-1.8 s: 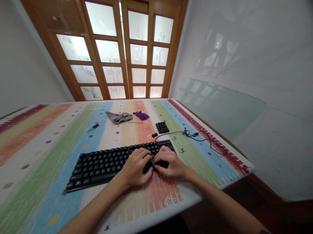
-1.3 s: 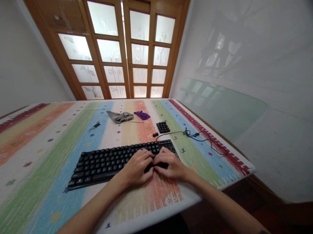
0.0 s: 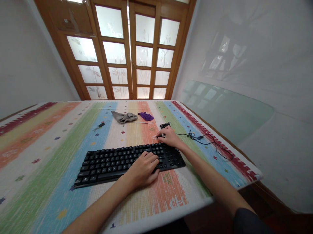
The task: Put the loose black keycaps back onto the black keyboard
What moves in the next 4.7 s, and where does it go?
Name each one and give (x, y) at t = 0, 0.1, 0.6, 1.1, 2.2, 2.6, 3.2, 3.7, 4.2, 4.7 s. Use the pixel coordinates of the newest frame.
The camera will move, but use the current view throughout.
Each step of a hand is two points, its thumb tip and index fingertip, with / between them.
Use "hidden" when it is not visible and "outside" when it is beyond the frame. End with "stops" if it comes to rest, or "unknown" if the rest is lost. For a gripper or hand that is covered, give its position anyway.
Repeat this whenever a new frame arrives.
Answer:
black keycap: (158, 136) (158, 136) (158, 136) (166, 163) (162, 165) (162, 166) (163, 167) hidden hidden hidden
right hand: (159, 138)/(157, 138) (159, 138)/(157, 138) (159, 137)/(158, 135) (169, 166)/(167, 164) (165, 167)/(161, 170) (164, 167)/(162, 173) (165, 167)/(164, 175) (169, 167)/(165, 168) (170, 171)/(164, 172) (169, 171)/(167, 173)

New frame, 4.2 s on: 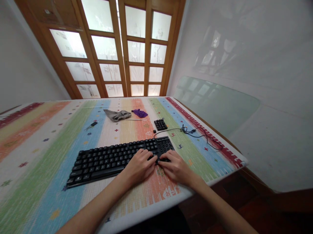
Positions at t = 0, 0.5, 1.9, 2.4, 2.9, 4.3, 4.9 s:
black keycap: (155, 131) (155, 131) (161, 153) (159, 158) (159, 159) hidden hidden
left hand: (155, 163)/(157, 161) (154, 163)/(158, 159) (156, 162)/(157, 156) (158, 161)/(159, 161) (157, 161)/(159, 161) (159, 162)/(160, 161) (160, 165)/(164, 157)
right hand: (163, 165)/(158, 166) (162, 165)/(160, 166) (163, 157)/(159, 152) (160, 161)/(158, 160) (160, 160)/(159, 164) (162, 163)/(162, 166) (157, 124)/(155, 125)

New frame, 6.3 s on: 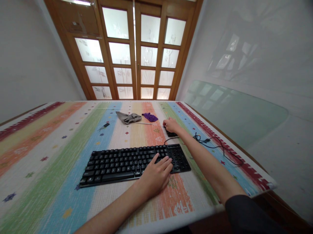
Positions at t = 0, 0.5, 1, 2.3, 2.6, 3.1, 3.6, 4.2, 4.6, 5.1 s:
black keycap: (164, 124) (162, 123) (165, 142) (170, 148) (170, 149) hidden hidden hidden hidden hidden
left hand: (171, 175)/(173, 169) (170, 175)/(174, 169) (170, 175)/(173, 168) (169, 157)/(173, 154) (169, 158)/(172, 155) (170, 158)/(171, 155) (170, 159)/(172, 153) stops
right hand: (166, 126)/(163, 126) (165, 126)/(161, 124) (167, 142)/(166, 142) (171, 150)/(169, 152) (172, 149)/(166, 149) (172, 149)/(169, 153) (170, 128)/(168, 128) (167, 126)/(166, 127) (167, 127)/(166, 127) (170, 131)/(167, 129)

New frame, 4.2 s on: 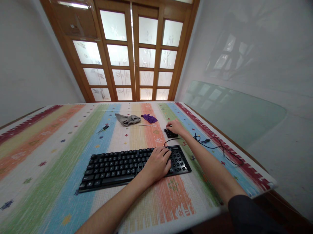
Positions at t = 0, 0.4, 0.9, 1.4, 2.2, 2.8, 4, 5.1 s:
black keycap: hidden (167, 127) (167, 130) (174, 150) (172, 150) hidden hidden hidden
black keycap: hidden hidden hidden hidden hidden hidden (170, 126) (172, 133)
right hand: (167, 127)/(166, 128) (167, 128)/(165, 128) (170, 132)/(167, 130) (175, 151)/(171, 151) (172, 151)/(172, 152) (172, 153)/(173, 153) (171, 127)/(169, 126) (172, 134)/(172, 131)

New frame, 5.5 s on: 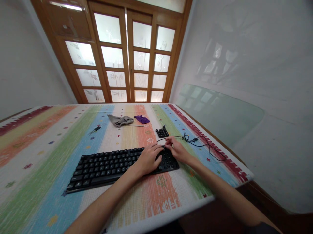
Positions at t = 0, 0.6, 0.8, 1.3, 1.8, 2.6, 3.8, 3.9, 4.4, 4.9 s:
black keycap: hidden hidden hidden hidden hidden hidden (164, 125) (164, 125) (166, 130) (167, 143)
left hand: (161, 156)/(166, 151) (166, 151)/(166, 149) stops
right hand: (167, 146)/(165, 142) (168, 149)/(165, 146) (169, 149)/(166, 145) (169, 149)/(165, 149) (171, 150)/(164, 150) (161, 127)/(163, 129) (165, 126)/(163, 125) (165, 125)/(163, 124) (167, 132)/(164, 131) (168, 145)/(164, 145)

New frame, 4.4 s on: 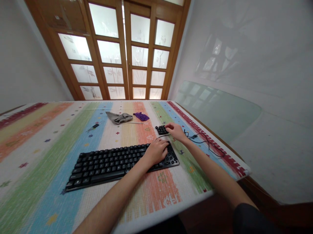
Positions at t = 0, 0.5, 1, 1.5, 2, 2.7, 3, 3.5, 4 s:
black keycap: (166, 127) (167, 140) (169, 143) (169, 145) (169, 145) (168, 145) hidden hidden hidden
left hand: (167, 149)/(170, 147) (167, 149)/(169, 148) (167, 148)/(169, 146) (166, 149)/(169, 146) (167, 148)/(170, 145) (166, 148)/(169, 147) (167, 149)/(169, 148) (160, 158)/(162, 150) (160, 158)/(161, 150)
right hand: (167, 129)/(164, 128) (168, 142)/(164, 142) (169, 145)/(166, 142) (170, 147)/(168, 146) (171, 147)/(169, 148) (171, 147)/(170, 151) (172, 148)/(169, 150) (166, 136)/(162, 136) (156, 127)/(157, 127)

